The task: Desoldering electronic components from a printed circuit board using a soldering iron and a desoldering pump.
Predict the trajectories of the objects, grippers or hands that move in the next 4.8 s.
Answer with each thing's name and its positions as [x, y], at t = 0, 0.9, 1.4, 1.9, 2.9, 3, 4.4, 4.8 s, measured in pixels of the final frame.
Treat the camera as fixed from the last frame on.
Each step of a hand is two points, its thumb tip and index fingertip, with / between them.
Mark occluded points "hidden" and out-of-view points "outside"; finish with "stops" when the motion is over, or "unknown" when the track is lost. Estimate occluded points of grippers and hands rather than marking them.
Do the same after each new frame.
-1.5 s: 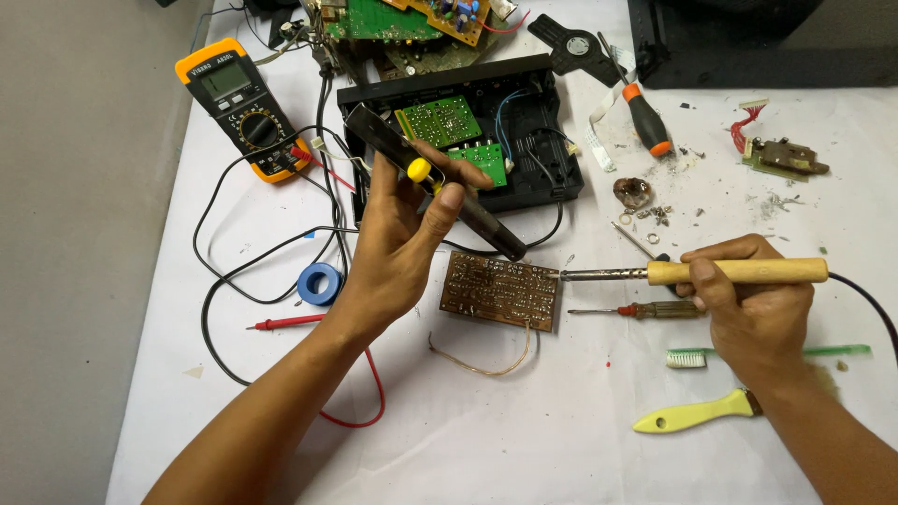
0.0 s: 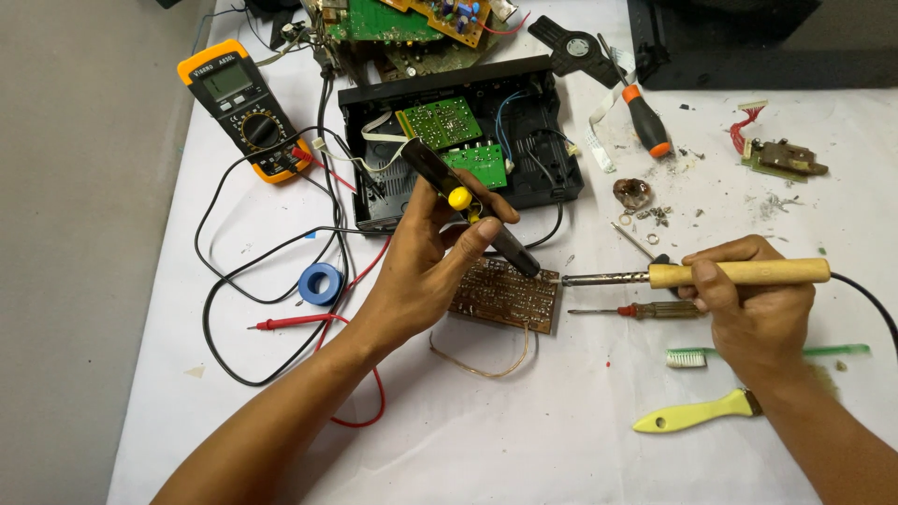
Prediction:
black and yellow desoldering pump: [473, 210] [480, 218] [479, 221] [486, 248] [415, 229] [422, 229] [428, 187] [437, 192]
wooden-handled soldering iron: [689, 275] [687, 274] [692, 273] [724, 256] [701, 262] [700, 261] [661, 280] [661, 280]
brown circuit board with wire: [501, 295] [501, 295] [501, 295] [510, 291] [483, 313] stops
left hand: [493, 220]/[480, 199] [502, 229]/[490, 202] [502, 230]/[489, 207] [501, 287]/[486, 255] [414, 166]/[423, 250] [426, 180]/[436, 234] [449, 187]/[439, 150] [455, 193]/[448, 155]
right hand: [700, 257]/[698, 263] [699, 257]/[695, 262] [704, 256]/[700, 263] [749, 237]/[745, 252] [725, 247]/[715, 255] [724, 247]/[713, 256] [671, 271]/[671, 266] [671, 273]/[670, 266]

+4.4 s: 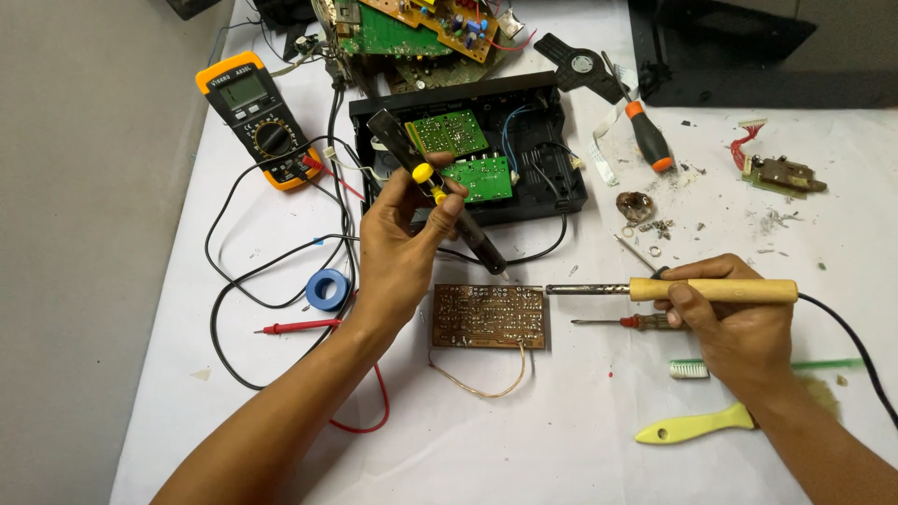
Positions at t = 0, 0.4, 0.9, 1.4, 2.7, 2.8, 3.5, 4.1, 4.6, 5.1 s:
black and yellow desoldering pump: [438, 195] [446, 200] [453, 203] [458, 210] [453, 211] [439, 198] [314, 171] [412, 206] [449, 301] [452, 213]
wooden-handled soldering iron: [664, 290] [664, 290] [664, 290] [662, 290] [670, 287] [680, 285] [699, 271] [696, 271] [696, 272] [678, 281]
left hand: [458, 195]/[449, 160] [464, 201]/[457, 164] [469, 207]/[466, 172] [477, 215]/[474, 181] [473, 213]/[463, 194] [458, 205]/[449, 182] [175, 112]/[314, 195] [420, 188]/[448, 219] [488, 356]/[474, 291] [461, 232]/[473, 173]
right hand: [674, 282]/[674, 276] [674, 283]/[673, 276] [676, 284]/[675, 277] [674, 283]/[673, 277] [683, 277]/[677, 274] [695, 273]/[690, 273] [719, 261]/[711, 262] [718, 262]/[707, 262] [717, 261]/[707, 264] [705, 272]/[690, 272]

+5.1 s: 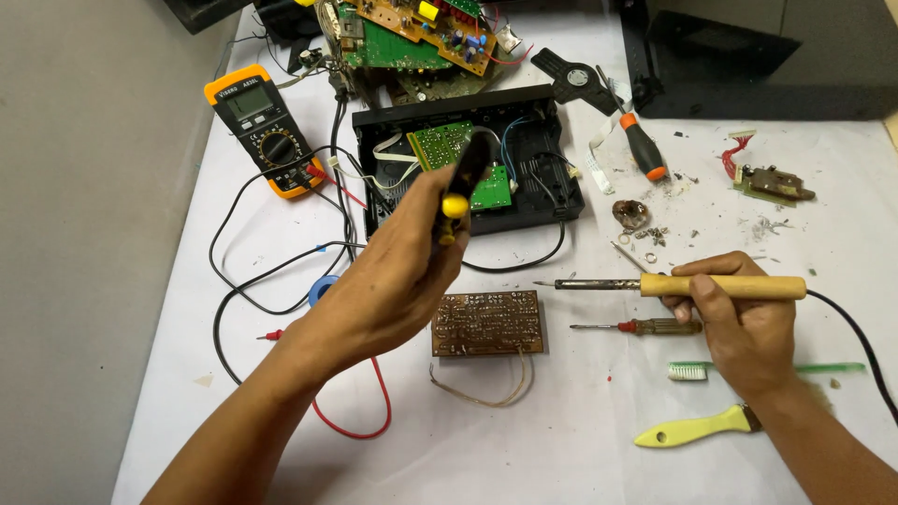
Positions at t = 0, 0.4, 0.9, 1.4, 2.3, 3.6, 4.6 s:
black and yellow desoldering pump: [453, 219] [465, 210] [455, 207] [454, 209] [455, 210] [461, 215] [395, 173]
wooden-handled soldering iron: [672, 286] [665, 291] [660, 292] [658, 293] [655, 292] [655, 292] [678, 282]
left hand: [461, 237]/[473, 180] [495, 233]/[478, 201] [475, 212]/[468, 190] [470, 215]/[466, 189] [470, 216]/[466, 193] [477, 221]/[474, 200] [402, 179]/[405, 147]
right hand: [698, 278]/[684, 278] [684, 282]/[673, 281] [679, 284]/[667, 283] [675, 285]/[665, 282] [675, 284]/[663, 283] [675, 284]/[663, 283] [705, 270]/[689, 275]

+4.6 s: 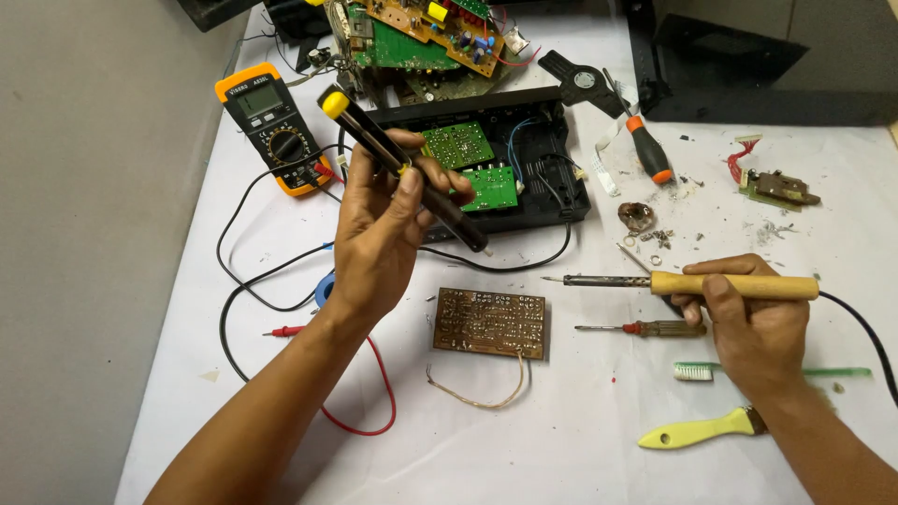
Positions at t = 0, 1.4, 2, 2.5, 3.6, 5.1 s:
black and yellow desoldering pump: [407, 171] [434, 206] [424, 185] [374, 162] [400, 176] [408, 180]
wooden-handled soldering iron: [683, 285] [678, 292] [678, 293] [667, 298] [642, 312] [633, 315]
left hand: [414, 178]/[417, 146] [438, 193]/[435, 186] [418, 175]/[424, 153] [361, 147]/[364, 120] [409, 162]/[398, 135] [417, 169]/[405, 140]
right hand: [710, 273]/[695, 277] [703, 279]/[689, 284] [703, 281]/[686, 285] [682, 297]/[678, 288] [653, 308]/[651, 301] [642, 320]/[644, 304]

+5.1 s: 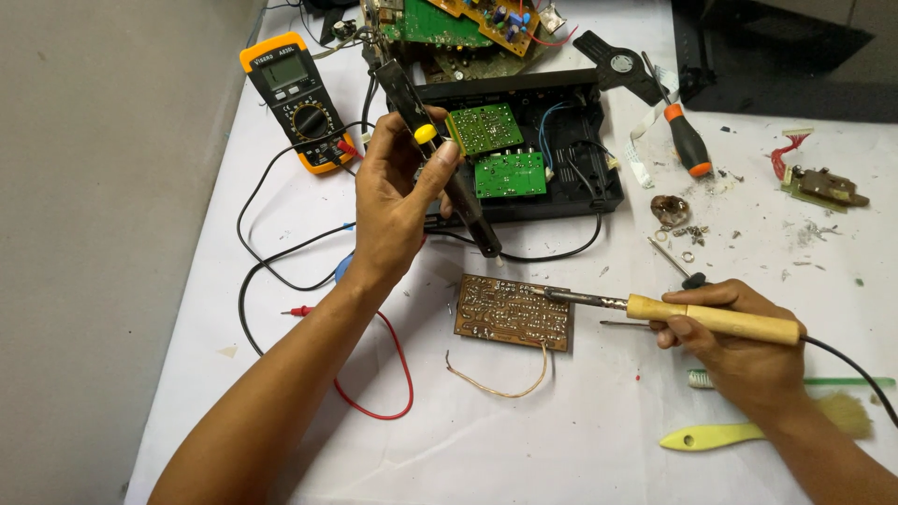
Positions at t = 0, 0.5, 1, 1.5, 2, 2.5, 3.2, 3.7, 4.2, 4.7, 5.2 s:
black and yellow desoldering pump: [439, 161] [439, 161] [440, 162] [446, 166] [446, 166] [445, 166] [462, 178] [483, 193] [488, 199] [493, 204] [446, 168]
wooden-handled soldering iron: [662, 313] [664, 310] [666, 310] [668, 311] [669, 311] [665, 310] [667, 311] [666, 312] [666, 311] [666, 312] [690, 301]
left hand: [451, 150]/[439, 119] [451, 150]/[439, 119] [451, 151]/[442, 121] [458, 155]/[449, 126] [460, 154]/[449, 126] [459, 154]/[448, 127] [478, 170]/[464, 144] [506, 196]/[487, 165] [511, 203]/[495, 166] [514, 206]/[500, 172] [469, 164]/[439, 141]
right hand: [672, 318]/[674, 301] [675, 312]/[675, 299] [675, 313]/[678, 297] [679, 312]/[679, 300] [679, 311]/[680, 299] [674, 316]/[678, 298] [677, 314]/[679, 300] [674, 317]/[679, 300] [676, 315]/[678, 301] [676, 315]/[678, 300] [705, 299]/[702, 293]

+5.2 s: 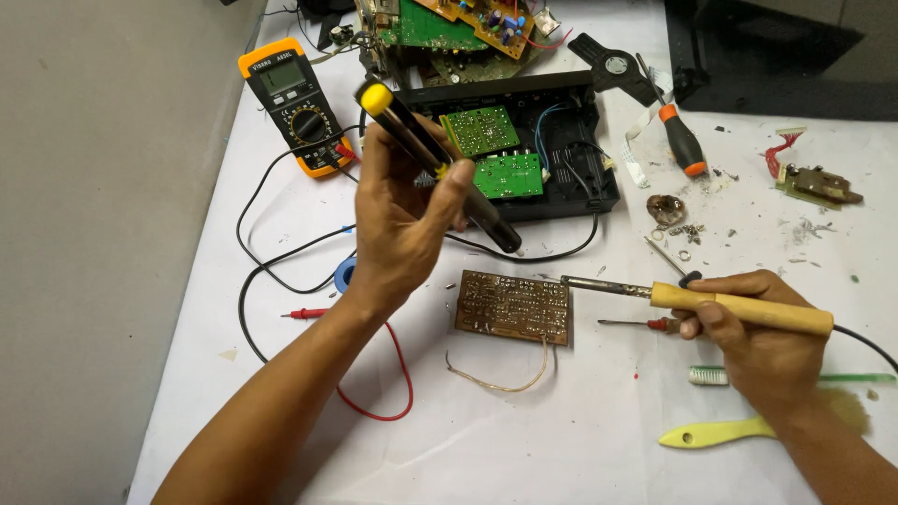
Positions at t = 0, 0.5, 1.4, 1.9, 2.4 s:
black and yellow desoldering pump: [442, 170] [408, 152] [426, 310] [405, 232] [311, 218]
wooden-handled soldering iron: [688, 300] [758, 272] outside outside [895, 182]
brown circuit board with wire: [512, 307] [512, 307] [514, 311] [543, 319] [543, 319]
left hand: [465, 166]/[435, 143] [447, 157]/[427, 71] [473, 345]/[474, 288] [427, 252]/[426, 218] [202, 159]/[301, 200]
right hand: [702, 298]/[699, 291] [804, 264]/[777, 273] outside unknown

